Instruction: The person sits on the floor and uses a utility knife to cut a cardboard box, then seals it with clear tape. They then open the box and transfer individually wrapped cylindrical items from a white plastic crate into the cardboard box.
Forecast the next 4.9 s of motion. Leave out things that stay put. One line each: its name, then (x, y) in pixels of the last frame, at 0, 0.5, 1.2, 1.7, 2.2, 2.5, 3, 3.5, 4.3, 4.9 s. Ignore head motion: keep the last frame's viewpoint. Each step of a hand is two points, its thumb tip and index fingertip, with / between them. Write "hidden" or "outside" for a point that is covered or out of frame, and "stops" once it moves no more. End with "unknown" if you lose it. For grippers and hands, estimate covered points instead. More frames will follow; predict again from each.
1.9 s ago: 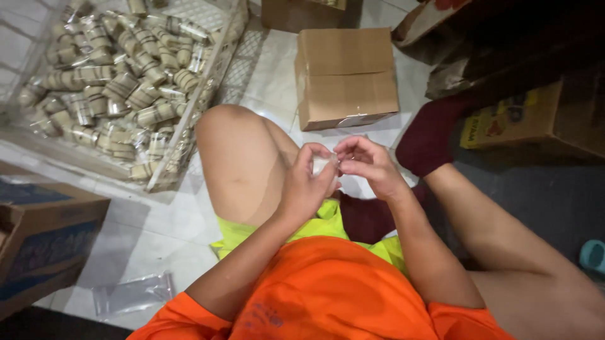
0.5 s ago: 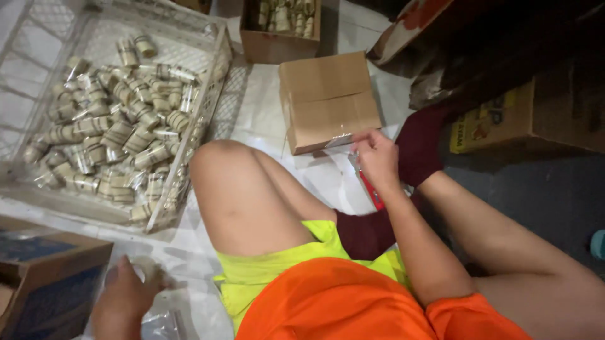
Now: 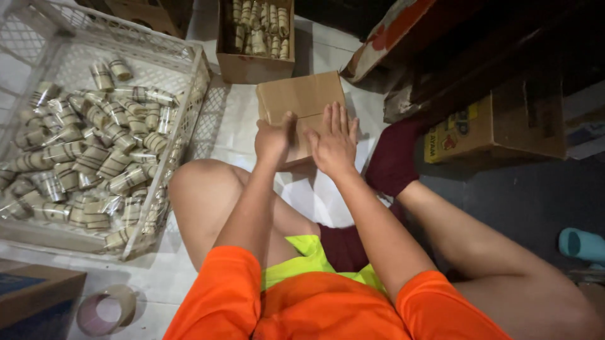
red utility knife: (352, 200) (352, 200) (352, 200) (350, 190) (322, 224) (264, 224) (210, 216) (205, 216) (202, 217) (184, 230)
left hand: (295, 114)/(268, 123) (283, 113)/(272, 127) (272, 107)/(271, 123) (246, 119)/(260, 128) (334, 204)/(336, 199) (280, 203)/(277, 206) (199, 198)/(218, 190) (194, 200)/(211, 189) (193, 198)/(210, 186) (162, 214)/(182, 199)
right hand: (308, 131)/(328, 108) (327, 126)/(348, 104) (345, 122)/(341, 113) (348, 198)/(358, 193) (337, 198)/(333, 191) (394, 186)/(404, 194) (382, 183)/(412, 176) (358, 203)/(386, 198) (351, 246)/(370, 238) (310, 237)/(329, 235)

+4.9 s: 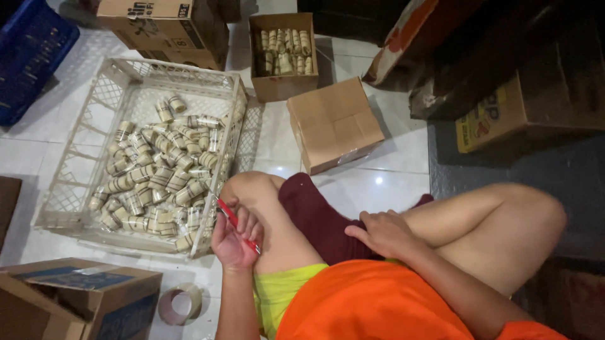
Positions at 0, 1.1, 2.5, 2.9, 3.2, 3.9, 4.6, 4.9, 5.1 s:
taped plain cardboard box: (335, 124) (335, 124) (335, 122) (348, 108) (339, 123) (331, 135) (326, 139) (327, 137) (335, 126)
red utility knife: (237, 225) (312, 191) (400, 172) (401, 137) (398, 139) (389, 130) (389, 126) (393, 122) (391, 117)
left hand: (219, 213)/(234, 200) (308, 180)/(319, 177) (306, 110)/(305, 114) (320, 77)/(323, 93) (300, 105)/(293, 122) (292, 122)/(289, 128) stops
right hand: (346, 228)/(365, 228) (357, 207)/(361, 211) (390, 176)/(386, 180) (398, 146)/(398, 150) (395, 142)/(400, 139) (391, 133)/(397, 126) (391, 129)/(397, 119) (392, 115)/(397, 104) (387, 122)/(383, 108)

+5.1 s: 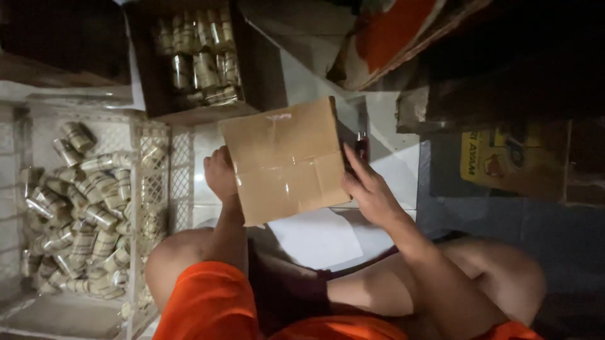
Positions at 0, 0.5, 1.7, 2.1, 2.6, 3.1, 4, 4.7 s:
taped plain cardboard box: (285, 161) (286, 162) (283, 159) (284, 159) (282, 157) (282, 160) (284, 157) (286, 132)
open cardboard box of wrapped rolls: (191, 59) (191, 59) (191, 59) (191, 59) (191, 59) (191, 59) (194, 52) (206, 54)
left hand: (228, 154)/(230, 153) (231, 153)/(231, 162) (230, 154)/(230, 163) (230, 153)/(230, 163) (229, 155)/(229, 161) (230, 149)/(230, 160) (167, 107)/(169, 105) (186, 118)/(193, 104)
right hand: (346, 177)/(344, 147) (343, 175)/(338, 150) (333, 167)/(336, 153) (334, 166)/(335, 151) (329, 167)/(333, 151) (332, 165)/(338, 151) (352, 168)/(342, 161) (350, 132)/(356, 115)

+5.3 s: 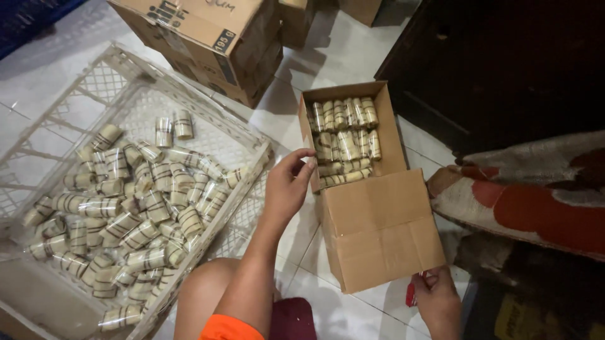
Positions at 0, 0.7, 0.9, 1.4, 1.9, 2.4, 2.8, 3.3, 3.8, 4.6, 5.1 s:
taped plain cardboard box: (382, 231) (379, 232) (380, 225) (384, 223) (378, 240) (375, 248) (412, 219) (432, 200) (438, 202) stops
open cardboard box of wrapped rolls: (352, 137) (348, 140) (340, 138) (333, 141) (336, 138) (332, 144) (340, 144) (341, 161) (336, 195) (323, 253) (323, 253)
left hand: (313, 162)/(316, 155) (312, 188)/(316, 167) (313, 185)/(314, 190) (329, 202)/(312, 190) (328, 210)/(318, 206) (311, 194)/(306, 148) (330, 197)/(329, 187) (335, 212)/(334, 208) (361, 267)/(360, 260) (195, 183)/(144, 168) (178, 179)/(150, 165)
right hand: (417, 278)/(430, 276) (411, 264)/(415, 255) (422, 250)/(415, 260) (415, 226)/(433, 216) (402, 257)/(440, 238) (340, 282)/(334, 242) (402, 270)/(382, 240) (426, 264)/(407, 241) (361, 282)/(354, 252) outside (325, 298)/(325, 270)

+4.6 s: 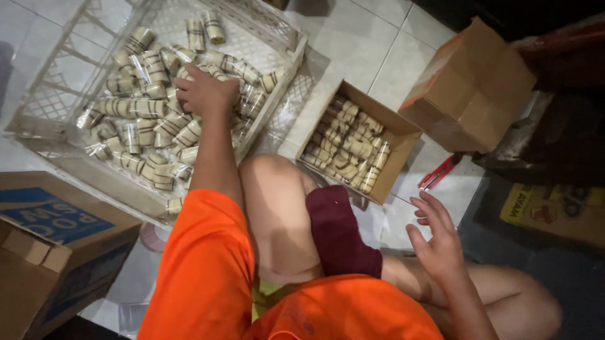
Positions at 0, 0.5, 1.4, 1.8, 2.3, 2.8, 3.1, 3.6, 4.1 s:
wrapped striped cream rolls: (197, 77) (192, 67) (192, 66) (162, 83) (172, 68) (346, 119) (347, 131) (348, 147) (345, 157)
left hand: (235, 82)/(185, 66) (219, 77)/(191, 62) (206, 73)/(192, 66) (175, 80)/(154, 77) (194, 72)/(159, 48) (349, 140)/(344, 109) (351, 159)/(348, 165) (336, 154)/(334, 157) (335, 156)/(331, 160)
right hand: (413, 226)/(413, 202) (366, 172)/(365, 150) (349, 168)/(343, 151) (347, 165)/(346, 154) (344, 170)/(345, 149) (372, 132)/(378, 120) (361, 147)/(362, 132) (361, 155)/(356, 146) (353, 160)/(345, 147)

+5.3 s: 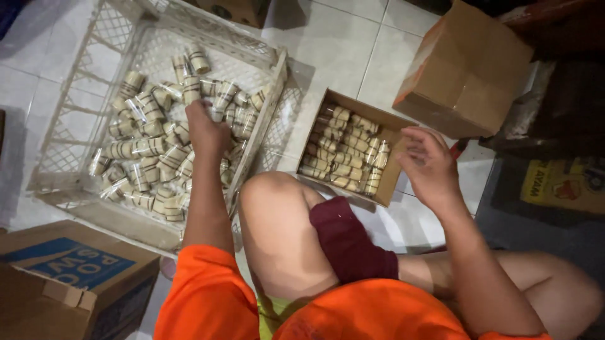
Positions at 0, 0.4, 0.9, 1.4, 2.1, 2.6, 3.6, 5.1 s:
wrapped striped cream rolls: (214, 113) (336, 132) (354, 144) stops
wrapped striped cream rolls: hidden hidden hidden (225, 106) (212, 109) (352, 137) (365, 121) (364, 125)
left hand: (220, 125)/(208, 106) (342, 151)/(335, 106) (269, 132)/(230, 84) (247, 114)/(212, 103) (236, 106)/(205, 104) (353, 138)/(345, 116) (335, 131)/(321, 114) (224, 141)/(220, 127)
right hand: (400, 158)/(408, 133) (343, 158)/(347, 123) (354, 162)/(349, 131) (356, 158)/(355, 126) (418, 143)/(426, 115) (358, 162)/(359, 147) (368, 137)/(379, 111) (459, 203)/(469, 176)

